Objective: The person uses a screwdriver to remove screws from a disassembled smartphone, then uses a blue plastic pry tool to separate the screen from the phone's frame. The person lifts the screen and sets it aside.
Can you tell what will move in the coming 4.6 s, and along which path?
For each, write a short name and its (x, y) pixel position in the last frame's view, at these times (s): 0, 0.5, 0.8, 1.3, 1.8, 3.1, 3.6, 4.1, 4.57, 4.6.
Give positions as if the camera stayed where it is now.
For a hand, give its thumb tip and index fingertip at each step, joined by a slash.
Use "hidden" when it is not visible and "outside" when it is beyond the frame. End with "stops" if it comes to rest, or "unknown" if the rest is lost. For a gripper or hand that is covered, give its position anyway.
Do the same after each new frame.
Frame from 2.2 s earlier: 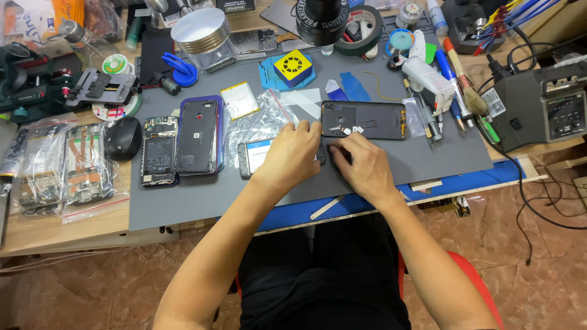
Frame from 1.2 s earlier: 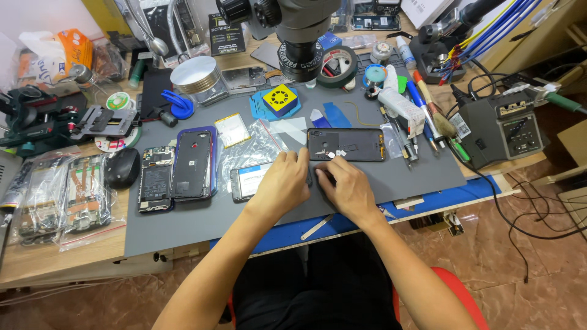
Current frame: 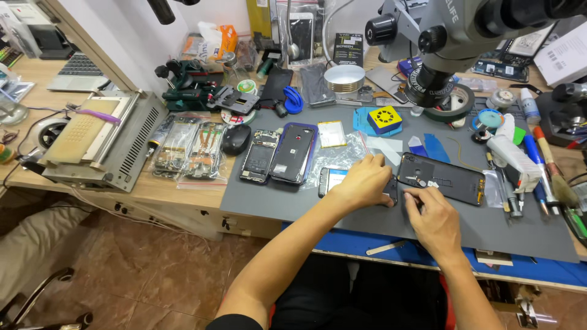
opened smartphone with white battery and green board: (341, 182) (341, 182) (341, 182) (341, 182) (341, 182) (391, 177) (399, 172) stops
small black motherboard cover: (391, 190) (391, 190) (392, 191) (392, 191) (393, 190) (405, 182) (453, 175) (458, 175) stops
left hand: (390, 207)/(384, 179) (388, 208)/(383, 173) (389, 208)/(383, 174) (389, 208)/(381, 178) (390, 208)/(383, 173) (380, 200)/(378, 163) (363, 188)/(366, 182) (365, 189)/(367, 184) (373, 184)/(372, 180) (372, 184)/(371, 181)
right hand: (407, 196)/(406, 194) (406, 196)/(405, 194) (407, 195)/(406, 194) (407, 195)/(405, 194) (407, 196)/(405, 193) (413, 185)/(411, 185) (462, 185)/(465, 182) (410, 188)/(406, 183) stops

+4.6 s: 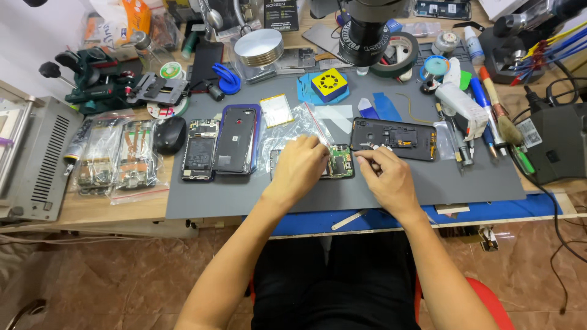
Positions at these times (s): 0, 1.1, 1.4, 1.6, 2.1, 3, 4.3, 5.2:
opened smartphone with white battery and green board: (328, 162) (328, 162) (328, 162) (328, 162) (318, 168) (313, 170) (239, 172) (245, 170)
left hand: (325, 158)/(323, 155) (329, 151)/(331, 151) (329, 155)/(330, 151) (326, 155)/(328, 151) (311, 183)/(310, 148) (318, 152)/(311, 138) (310, 149)/(299, 137) (307, 148)/(296, 137)
right hand: (361, 160)/(357, 156) (359, 160)/(355, 157) (360, 159)/(356, 156) (360, 160)/(357, 156) (403, 156)/(411, 138) (352, 142)/(347, 146) (313, 127)/(310, 137) (313, 120)/(314, 134)

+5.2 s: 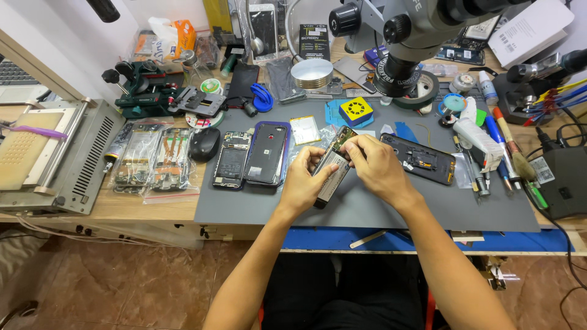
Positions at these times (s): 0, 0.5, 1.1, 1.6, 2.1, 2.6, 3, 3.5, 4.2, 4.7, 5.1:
black phone back housing: (417, 159) (417, 159) (417, 159) (417, 159) (408, 155) (429, 146) (433, 154) stops
blue-handled pry tool: (387, 130) (387, 130) (387, 130) (387, 130) (387, 130) (387, 130) (390, 138) (390, 141) (367, 178) stops
left hand: (336, 165)/(326, 155) (337, 165)/(325, 154) (336, 164)/(324, 154) (324, 152)/(327, 147) (321, 157)/(322, 151) (324, 162)/(323, 154) (333, 165)/(328, 157) stops
right hand: (347, 140)/(346, 153) (347, 141)/(344, 151) (346, 139)/(346, 150) (345, 169)/(342, 159) (404, 172)/(417, 137) (415, 159)/(448, 139) (387, 144)/(399, 139) (387, 147)/(390, 138) (355, 173)/(356, 173) (351, 173)/(354, 172) (353, 174)/(356, 181)

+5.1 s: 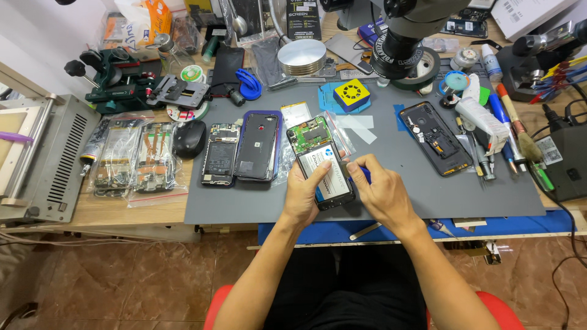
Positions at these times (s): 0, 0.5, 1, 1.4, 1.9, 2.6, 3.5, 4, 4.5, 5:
opened smartphone with white battery and green board: (320, 162) (317, 165) (316, 165) (315, 163) (316, 162) (313, 171) stops
blue-handled pry tool: (363, 172) (351, 183) (348, 187) (363, 182) (368, 188) (365, 195) (361, 197) (363, 200) (363, 204) (353, 210)
left hand: (333, 159)/(324, 149) (337, 161)/(332, 152) (336, 163)/(333, 153) (331, 158)/(326, 147) (332, 159)/(324, 148) (320, 165)/(332, 146) (309, 160)/(330, 145) (313, 163)/(331, 146) (319, 166)/(337, 150) (318, 168)/(332, 149)
right hand: (351, 165)/(355, 172) (351, 162)/(354, 183) (345, 159)/(349, 185) (350, 168)/(356, 182) (351, 176)/(359, 188) (351, 179)/(356, 197) (348, 183)/(355, 201) (351, 188)/(358, 204) (346, 195)/(357, 209) (344, 190)/(352, 214)

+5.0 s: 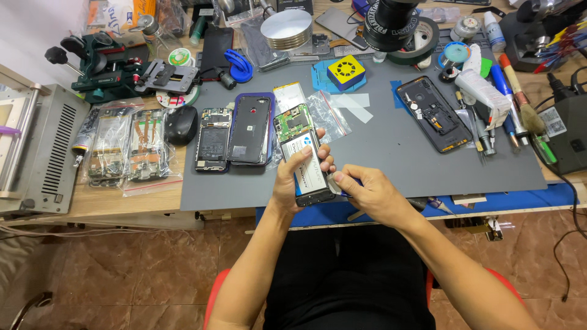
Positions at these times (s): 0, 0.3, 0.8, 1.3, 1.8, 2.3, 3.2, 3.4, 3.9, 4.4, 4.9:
opened smartphone with white battery and green board: (304, 155) (305, 156) (303, 142) (330, 128) (366, 139) (327, 128) (331, 130) (346, 137) (352, 135) (345, 134) (344, 134)
blue-handled pry tool: (341, 188) (340, 189) (391, 161) (383, 148) (395, 119) (397, 127) (389, 140) (378, 158) (380, 171) (375, 168) (393, 173)
left hand: (310, 149)/(325, 129) (310, 150)/(325, 130) (299, 131)/(310, 107) (342, 121)/(338, 101) (381, 165)/(357, 100) (308, 108)/(325, 109) (347, 139)/(337, 114) (346, 151)/(355, 131) (352, 154)/(356, 125) (352, 148)/(345, 132) (356, 149)/(349, 132)
right hand: (337, 171)/(346, 194) (334, 170)/(342, 194) (403, 157)/(382, 166) (366, 135)/(383, 154) (377, 131)/(396, 120) (375, 129)/(382, 127) (365, 144)/(369, 140) (364, 166)/(367, 159) (366, 164)/(366, 158) (361, 161)/(360, 154) (378, 162)/(383, 168)

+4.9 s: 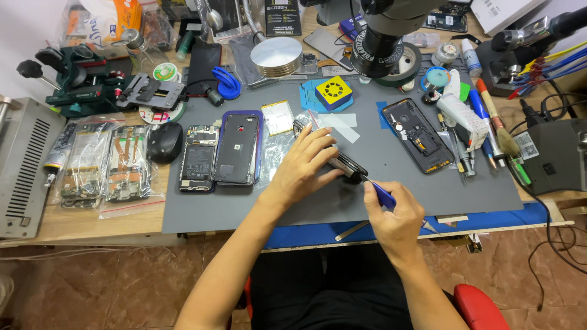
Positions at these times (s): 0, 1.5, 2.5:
blue-handled pry tool: (382, 194) (365, 175) (365, 168)
right hand: (367, 183)/(372, 189) (373, 186)/(364, 174) (383, 181)/(365, 170)

